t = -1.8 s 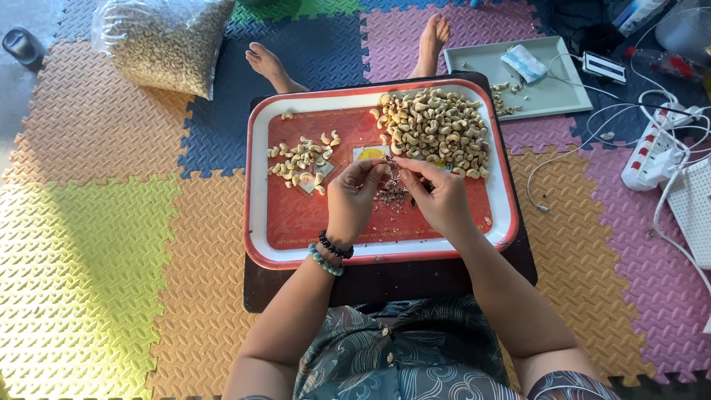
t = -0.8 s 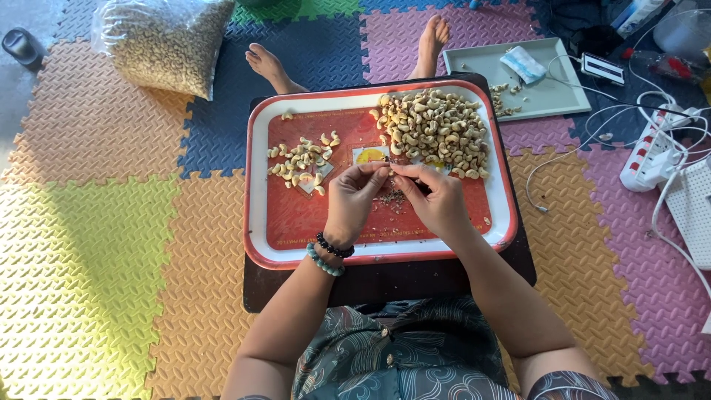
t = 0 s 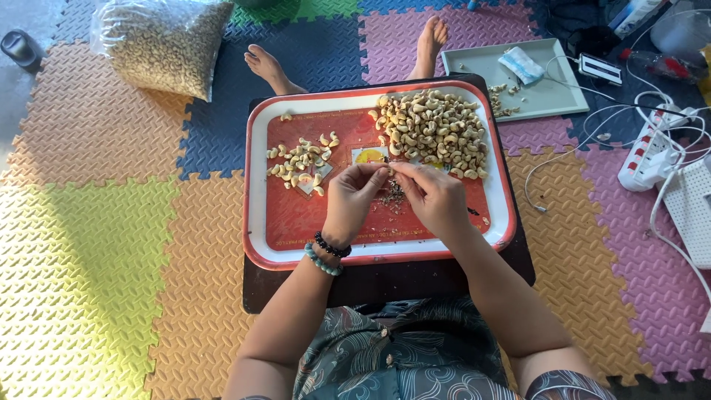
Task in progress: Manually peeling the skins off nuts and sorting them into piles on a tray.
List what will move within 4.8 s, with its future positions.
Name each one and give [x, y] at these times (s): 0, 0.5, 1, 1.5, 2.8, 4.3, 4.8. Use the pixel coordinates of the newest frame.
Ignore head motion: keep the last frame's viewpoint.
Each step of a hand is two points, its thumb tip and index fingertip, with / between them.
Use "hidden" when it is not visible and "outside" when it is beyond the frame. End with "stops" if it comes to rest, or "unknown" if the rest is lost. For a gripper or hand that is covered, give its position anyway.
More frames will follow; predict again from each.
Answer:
small black-handled peeling knife: [430, 187] [501, 185] [434, 180] [417, 182] [431, 183] [425, 188] [431, 183]
cashew nut: hidden hidden [393, 171] [372, 162] [383, 164] stops
left hand: [384, 169]/[385, 168] [349, 158]/[352, 151] [392, 183]/[393, 169] [362, 162]/[367, 153] [378, 174]/[379, 158] [382, 174]/[377, 161] [380, 175]/[377, 167]
right hand: [396, 173]/[392, 163] [458, 180]/[459, 149] [398, 175]/[406, 135] [392, 168]/[382, 146] [393, 174]/[384, 162] stops

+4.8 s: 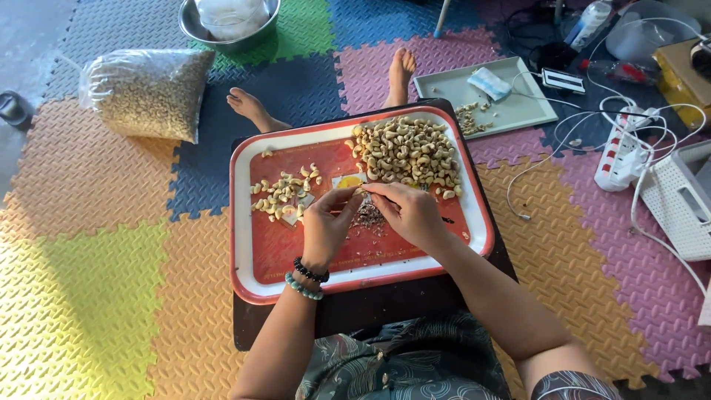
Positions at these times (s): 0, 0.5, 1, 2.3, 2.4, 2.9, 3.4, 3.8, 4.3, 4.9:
small black-handled peeling knife: [408, 202] [404, 204] [402, 211] [407, 208] [407, 209] [408, 206] [460, 189] [460, 187] [448, 196] [403, 203]
left hand: [361, 199]/[357, 191] [362, 201]/[356, 195] [361, 203]/[358, 198] [361, 202]/[360, 197] [363, 203]/[360, 198] [364, 208]/[362, 203] [333, 189]/[326, 168] [365, 201]/[370, 182] [367, 202]/[371, 186] [368, 203]/[369, 190]
right hand: [372, 194]/[365, 187] [375, 193]/[367, 176] [371, 203]/[363, 193] [376, 202]/[365, 197] [373, 207]/[362, 198] [371, 203]/[362, 198] [420, 182]/[417, 149] [420, 176]/[417, 145] [406, 190]/[397, 155] [371, 199]/[374, 162]

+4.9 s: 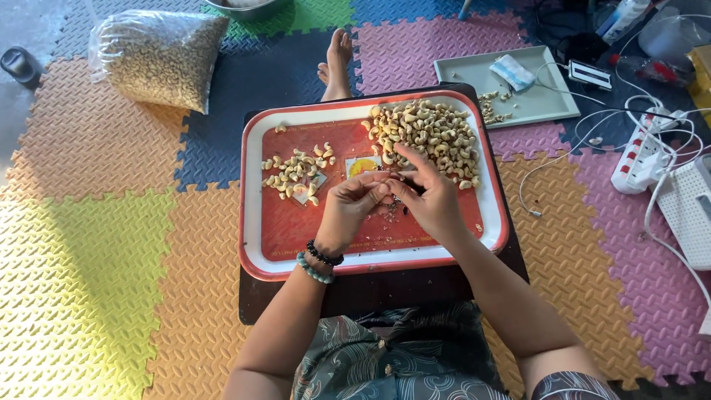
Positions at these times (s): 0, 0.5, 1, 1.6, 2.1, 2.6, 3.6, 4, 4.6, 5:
left hand: [385, 187]/[387, 174] [364, 177]/[368, 168] [378, 185]/[377, 169] [377, 183]/[376, 168] [380, 185]/[379, 172] [379, 183]/[379, 171] [380, 182]/[377, 168] [384, 186]/[379, 170] [386, 185]/[381, 174] [372, 174]/[375, 167]
right hand: [389, 183]/[396, 145] [387, 183]/[377, 168] [386, 186]/[380, 171] [391, 183]/[385, 166] [392, 184]/[384, 175] [391, 182]/[383, 171] [389, 185]/[382, 171] [393, 181]/[384, 166] [394, 182]/[385, 173] [390, 184]/[381, 175]

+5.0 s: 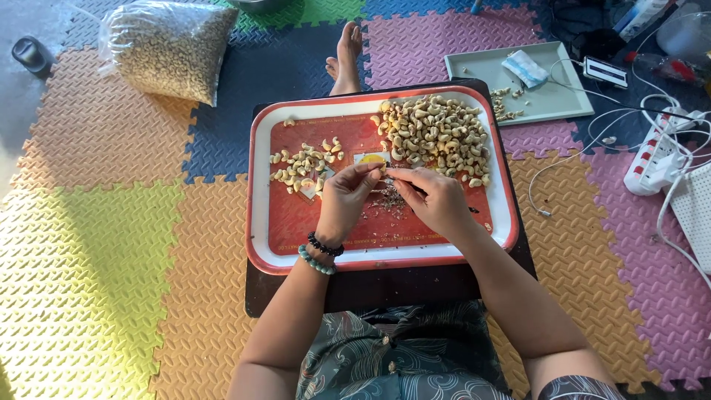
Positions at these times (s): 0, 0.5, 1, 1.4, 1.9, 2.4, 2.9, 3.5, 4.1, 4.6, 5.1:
left hand: [377, 170]/[380, 163] [379, 174]/[384, 162] [384, 185]/[387, 166] [383, 183]/[389, 171] [385, 182]/[391, 171] [386, 183]/[391, 170] [380, 175]/[390, 166] [379, 175]/[392, 173] [379, 175]/[392, 175] [376, 174]/[385, 163] [383, 179]/[386, 167]

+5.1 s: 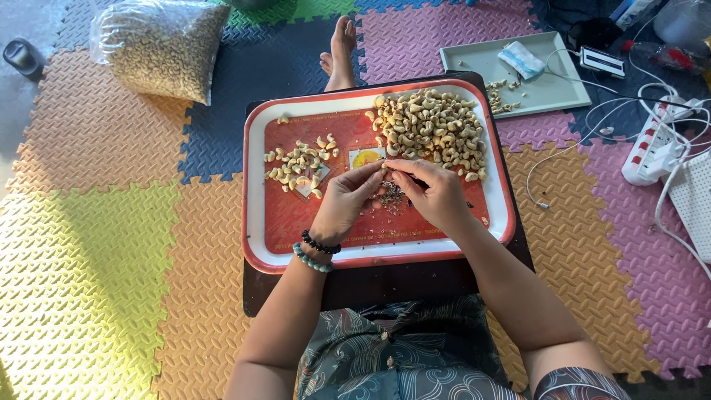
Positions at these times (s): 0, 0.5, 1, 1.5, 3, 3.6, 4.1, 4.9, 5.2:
small black-handled peeling knife: [424, 186] [427, 185] [432, 183] [463, 173] [425, 185] [425, 185] [435, 183] [490, 176] [477, 181]
left hand: [378, 175]/[381, 163] [381, 176]/[381, 164] [376, 168]/[382, 170] [362, 162]/[361, 157] [377, 178]/[377, 159] [385, 183]/[381, 160] [387, 184]/[382, 167] [353, 167]/[351, 152] [356, 166]/[356, 152]
right hand: [394, 173]/[385, 159] [392, 176]/[386, 162] [395, 175]/[384, 165] [427, 145]/[427, 125] [392, 177]/[385, 157] [392, 180]/[386, 162] [395, 176]/[385, 169] [451, 153]/[450, 122] [437, 172]/[431, 142]

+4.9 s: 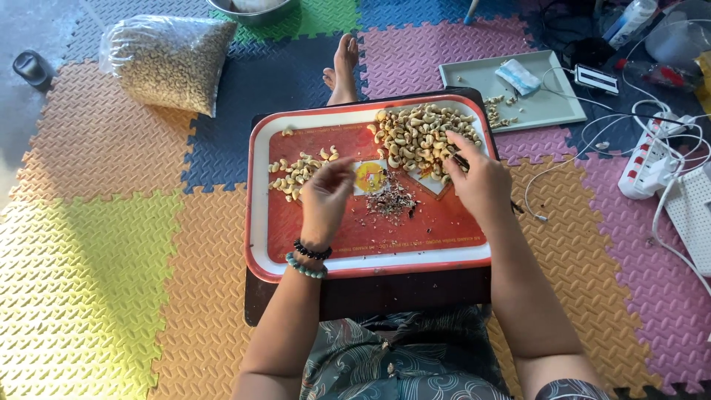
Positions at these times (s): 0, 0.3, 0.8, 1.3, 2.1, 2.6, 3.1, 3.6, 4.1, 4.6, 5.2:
small black-handled peeling knife: [488, 186] [475, 190] [455, 189] [434, 196] [424, 201] [425, 199] [420, 202] [427, 194] [428, 196] [429, 195] [437, 194]
left hand: [353, 176]/[352, 161] [356, 175]/[357, 161] [380, 190]/[383, 176] [378, 186]/[383, 176] [377, 185]/[377, 178] [380, 186]/[380, 179] [384, 189]/[379, 177] [386, 191]/[378, 179] [387, 191]/[379, 178] [388, 194]/[380, 182] [389, 197]/[383, 185]
right hand: [449, 163]/[449, 133] [436, 181]/[429, 152] [414, 183]/[407, 151] [403, 181]/[394, 158] [391, 189]/[385, 172] [393, 186]/[383, 174] [390, 189]/[381, 174] [400, 180]/[391, 164] [392, 189]/[383, 175] [391, 189]/[382, 180] [402, 188]/[392, 177]

